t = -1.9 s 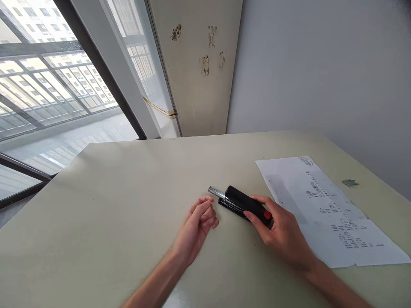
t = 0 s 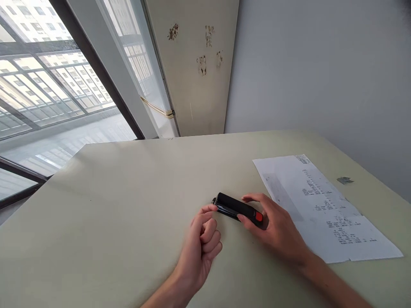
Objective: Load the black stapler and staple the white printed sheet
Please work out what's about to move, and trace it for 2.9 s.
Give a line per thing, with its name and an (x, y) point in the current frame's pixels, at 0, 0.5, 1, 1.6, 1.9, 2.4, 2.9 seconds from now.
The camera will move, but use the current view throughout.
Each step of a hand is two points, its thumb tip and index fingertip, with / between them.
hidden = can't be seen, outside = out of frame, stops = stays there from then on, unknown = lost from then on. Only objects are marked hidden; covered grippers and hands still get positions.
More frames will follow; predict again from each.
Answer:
small silver strip of staples: (211, 235) (220, 253) (227, 258) (263, 198) (293, 175) (295, 184) (295, 184)
left hand: (214, 213)/(215, 211) (216, 219)/(232, 223) (219, 220)/(237, 223) (225, 222)/(239, 229) (225, 223)/(237, 230) (225, 221)/(233, 229) (241, 237)/(248, 242)
right hand: (242, 215)/(244, 202) (238, 245)/(234, 226) (228, 256)/(232, 252) (265, 202)/(264, 205) (292, 176)/(286, 183) (298, 177)/(296, 180) (255, 202)/(249, 202)

